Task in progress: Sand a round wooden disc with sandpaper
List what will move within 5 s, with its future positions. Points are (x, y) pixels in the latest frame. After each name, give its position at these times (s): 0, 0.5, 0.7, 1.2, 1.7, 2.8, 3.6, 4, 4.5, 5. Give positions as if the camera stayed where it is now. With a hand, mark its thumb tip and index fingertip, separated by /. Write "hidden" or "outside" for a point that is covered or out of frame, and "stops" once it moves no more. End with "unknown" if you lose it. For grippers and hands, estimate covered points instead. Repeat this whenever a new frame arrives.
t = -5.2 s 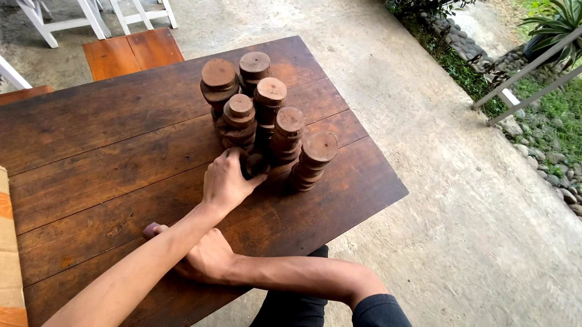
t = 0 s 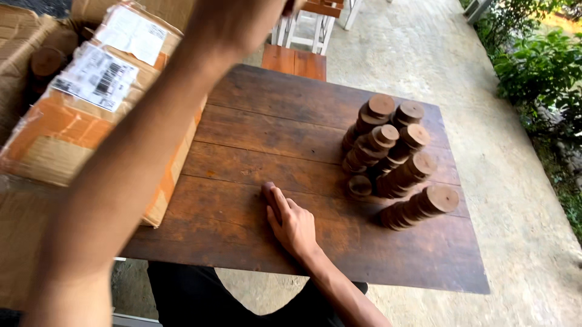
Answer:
round wooden disc with light face: hidden (268, 179) (264, 193) (262, 199) stops
maroon sandpaper roll: (272, 198) (294, 197) (295, 195) (278, 200) (275, 199) (264, 205) (269, 194) (269, 194) (268, 194) (260, 203)
right hand: (269, 210)/(271, 188) (288, 205)/(293, 185) (294, 203)/(299, 183) (274, 208)/(277, 189) (273, 207)/(271, 189) (268, 210)/(263, 194) (269, 203)/(265, 187) (270, 200)/(265, 184) (267, 203)/(263, 188) (263, 209)/(258, 195)

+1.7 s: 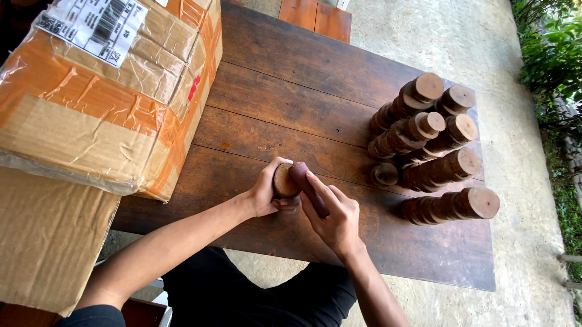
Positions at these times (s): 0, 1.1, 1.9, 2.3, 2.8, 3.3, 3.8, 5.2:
maroon sandpaper roll: (308, 187) (295, 193) (303, 181) (303, 180) (302, 181) (291, 190) (289, 194) (291, 195)
left hand: (288, 159)/(294, 193) (291, 158)/(300, 190) (291, 160)/(294, 195) (290, 159)/(294, 193) (288, 162)/(295, 195) (291, 157)/(296, 190) (292, 159)/(297, 185) (293, 158)/(298, 180)
right hand: (305, 195)/(306, 175) (299, 198)/(295, 181) (301, 190)/(299, 173) (302, 187)/(300, 170) (299, 191)/(296, 174) (293, 196)/(290, 181) (292, 202)/(289, 186) (295, 204)/(292, 188)

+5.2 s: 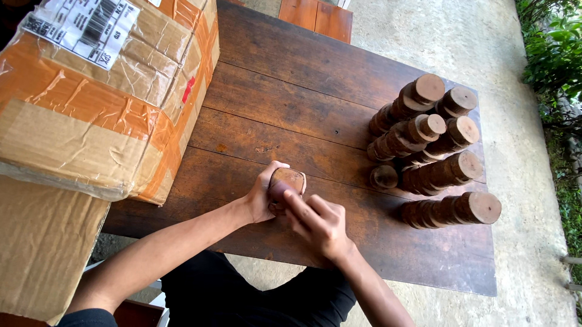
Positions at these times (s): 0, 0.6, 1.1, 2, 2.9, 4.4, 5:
maroon sandpaper roll: (287, 200) (287, 202) (285, 204) (285, 207) (297, 196) (298, 203) (304, 197)
left hand: (290, 162)/(295, 184) (292, 163)/(293, 187) (290, 158)/(292, 186) (291, 159)/(292, 184) (287, 160)/(298, 189) (285, 162)/(296, 191) (284, 160)/(291, 197)
right hand: (291, 210)/(288, 193) (291, 213)/(286, 197) (292, 212)/(286, 199) (292, 215)/(287, 201) (300, 208)/(296, 191) (304, 214)/(298, 199) (308, 209)/(304, 194)

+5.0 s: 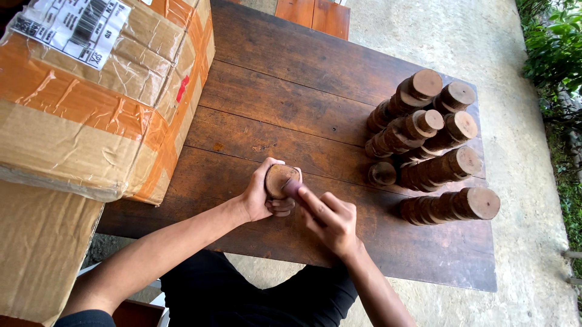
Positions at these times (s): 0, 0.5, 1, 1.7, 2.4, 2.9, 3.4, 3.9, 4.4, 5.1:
maroon sandpaper roll: (300, 195) (294, 202) (293, 202) (308, 186) (282, 201) (288, 195) (283, 197) (283, 195) (282, 195) (288, 192)
left hand: (280, 158)/(288, 196) (281, 156)/(292, 191) (281, 157)/(295, 191) (281, 161)/(284, 194) (284, 159)/(292, 182) (282, 156)/(285, 188) (285, 159)/(285, 182) (284, 158)/(289, 182) (284, 160)/(292, 182) (281, 162)/(295, 186)
right hand: (304, 208)/(300, 192) (300, 214)/(294, 199) (298, 213)/(295, 198) (305, 196)/(305, 178) (288, 211)/(285, 195) (291, 205)/(288, 189) (287, 208)/(283, 192) (287, 207)/(284, 190) stops

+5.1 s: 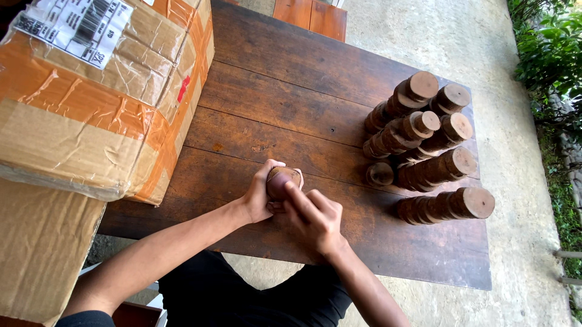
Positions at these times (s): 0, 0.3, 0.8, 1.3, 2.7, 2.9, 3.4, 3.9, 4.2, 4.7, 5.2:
maroon sandpaper roll: (289, 192) (283, 195) (282, 193) (279, 193) (277, 193) (291, 182) (293, 183) (299, 180) (276, 200) stops
right hand: (290, 204)/(287, 187) (286, 205)/(284, 187) (284, 203)/(282, 185) (283, 203)/(280, 186) (281, 202)/(279, 185) (291, 191)/(290, 174) (292, 192)/(291, 174) (296, 190)/(296, 172) (280, 210)/(275, 194) stops

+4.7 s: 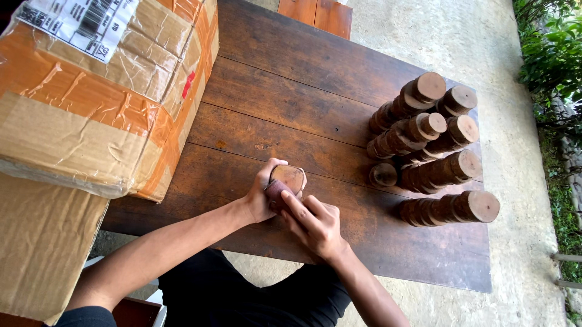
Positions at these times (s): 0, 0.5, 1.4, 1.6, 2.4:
maroon sandpaper roll: (284, 200) (284, 203) (290, 200) (302, 191) (296, 200)
right hand: (287, 210)/(282, 193) (288, 212)/(283, 196) (294, 210)/(291, 193) (302, 201)/(301, 184) (299, 212)/(297, 197)

